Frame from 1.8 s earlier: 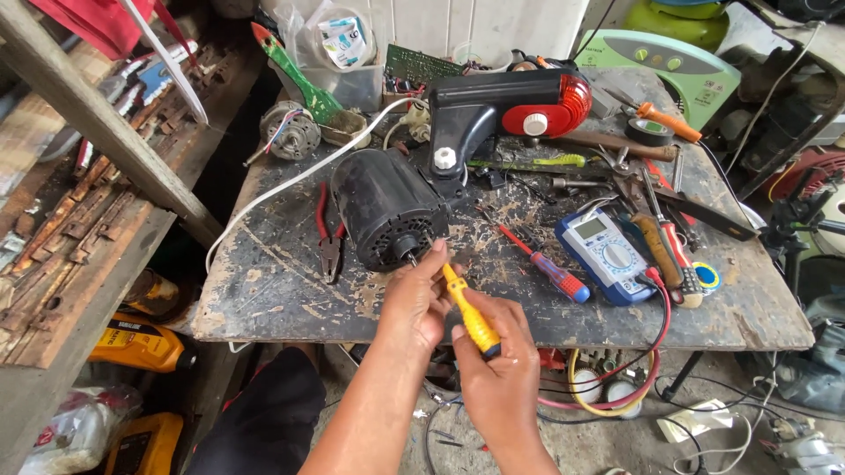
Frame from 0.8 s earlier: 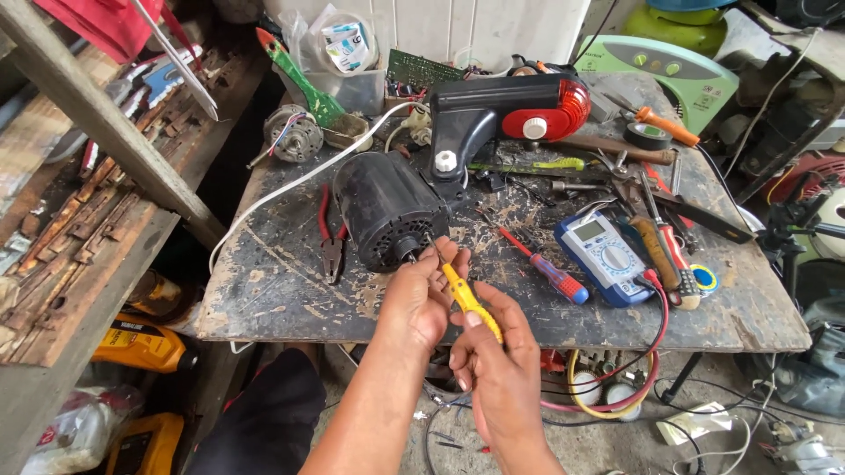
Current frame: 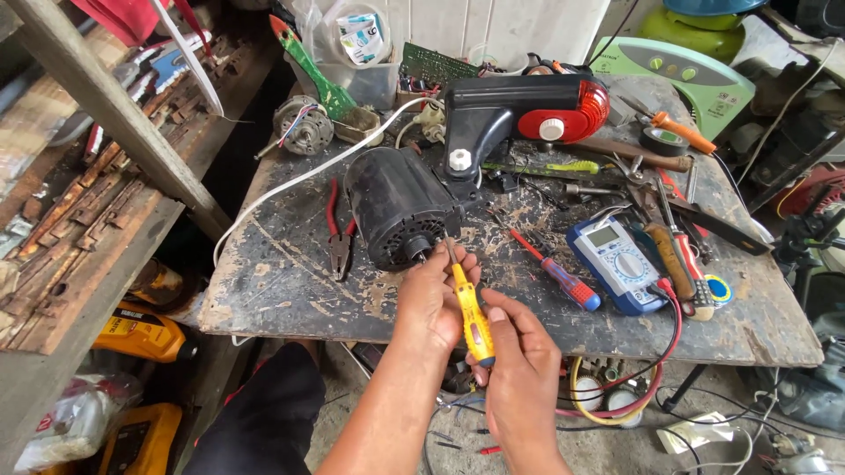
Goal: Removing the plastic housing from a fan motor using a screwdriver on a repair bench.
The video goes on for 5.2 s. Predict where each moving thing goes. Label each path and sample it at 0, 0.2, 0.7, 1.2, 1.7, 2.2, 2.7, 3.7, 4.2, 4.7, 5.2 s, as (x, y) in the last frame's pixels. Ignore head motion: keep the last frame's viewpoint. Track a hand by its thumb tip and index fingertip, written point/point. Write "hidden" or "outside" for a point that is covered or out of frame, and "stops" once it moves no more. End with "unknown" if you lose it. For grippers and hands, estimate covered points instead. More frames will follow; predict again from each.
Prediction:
yellow-handled screwdriver: (467, 301) (471, 309) (583, 316) (601, 324) (623, 326) (626, 320) (627, 323) (520, 336) (464, 321) (462, 314) (448, 311)
left hand: (446, 244)/(453, 244) (444, 242)/(449, 245) (437, 240)/(453, 254) (427, 255)/(455, 256) (403, 271)/(454, 247) (482, 302)/(484, 264) (502, 287)/(523, 286) (441, 315)/(442, 292) (410, 284)/(406, 268) (442, 225)/(422, 189) (419, 215)/(425, 188)
right hand: (494, 308)/(481, 296) (499, 321)/(485, 307) (610, 346)/(600, 323) (633, 346)/(623, 327) (657, 351)/(645, 333) (654, 351)/(648, 329) (652, 352)/(651, 326) (529, 370)/(527, 329) (463, 340)/(462, 314) (462, 329)/(460, 304) (451, 325)/(447, 300)

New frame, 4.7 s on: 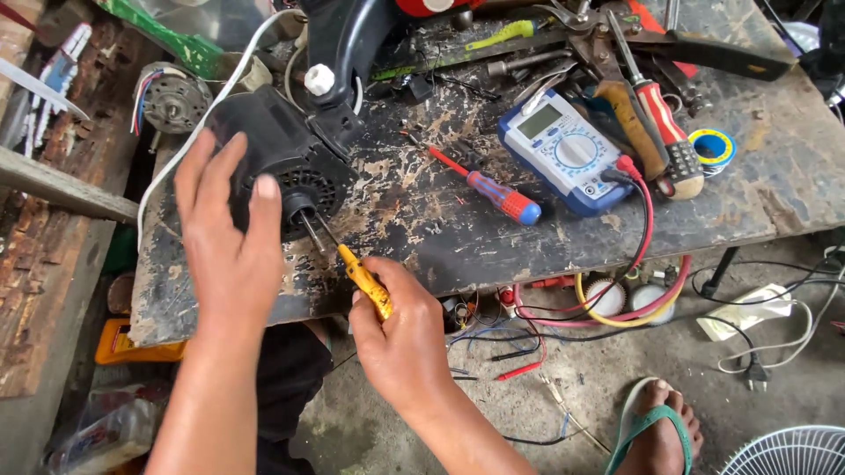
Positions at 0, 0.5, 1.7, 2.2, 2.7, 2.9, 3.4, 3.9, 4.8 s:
yellow-handled screwdriver: (360, 274) (351, 274) (348, 269) (334, 268) (342, 269) (341, 269) (342, 270) (345, 270) (330, 280)
left hand: (263, 184)/(244, 143) (268, 173)/(264, 137) (248, 173)/(255, 139) (236, 174)/(245, 137) (233, 173)/(246, 134) (236, 173)/(250, 133) (264, 271)/(257, 251) (342, 225)/(349, 231) (328, 223)/(332, 229)
right hand: (359, 293)/(360, 262) (352, 290)/(352, 260) (349, 285)/(350, 264) (327, 288)/(343, 272) (340, 287)/(349, 262) (344, 287)/(345, 268) (348, 283)/(354, 261) (347, 287)/(358, 262) (332, 303)/(332, 272)

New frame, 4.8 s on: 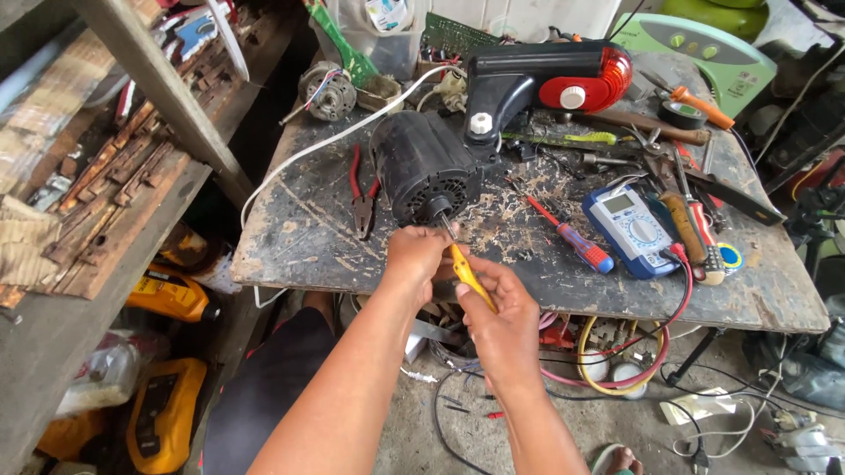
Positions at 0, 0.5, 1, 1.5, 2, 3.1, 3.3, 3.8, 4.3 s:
yellow-handled screwdriver: (465, 270) (463, 277) (468, 277) (473, 279) (481, 284) (508, 302) (512, 302) (517, 308) (532, 307)
left hand: (455, 229)/(451, 235) (443, 234)/(447, 237) (449, 232)/(451, 236) (439, 239)/(444, 230) (439, 239)/(443, 230) (439, 226)/(440, 229) stops
right hand: (463, 288)/(465, 265) (473, 290)/(466, 272) (462, 295)/(471, 271) (470, 302)/(478, 274) (478, 307)/(486, 282) (508, 323)/(514, 297) (511, 324)/(518, 299) (517, 327)/(523, 305) (535, 328)/(542, 303)

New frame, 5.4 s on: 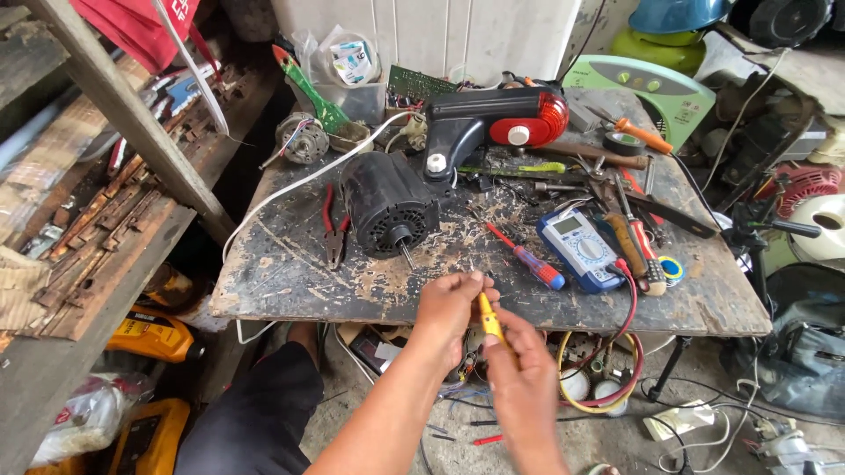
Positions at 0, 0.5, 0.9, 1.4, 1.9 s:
yellow-handled screwdriver: (490, 319) (495, 321) (500, 302) (515, 261) (508, 259)
left hand: (479, 274)/(488, 286) (472, 267)/(486, 272) (471, 277)/(478, 285) (400, 221)/(418, 216) (389, 224)/(401, 216)
right hand: (488, 340)/(488, 311) (489, 341)/(490, 310) (495, 325)/(504, 303) (516, 275)/(519, 261) (513, 265)/(517, 250)

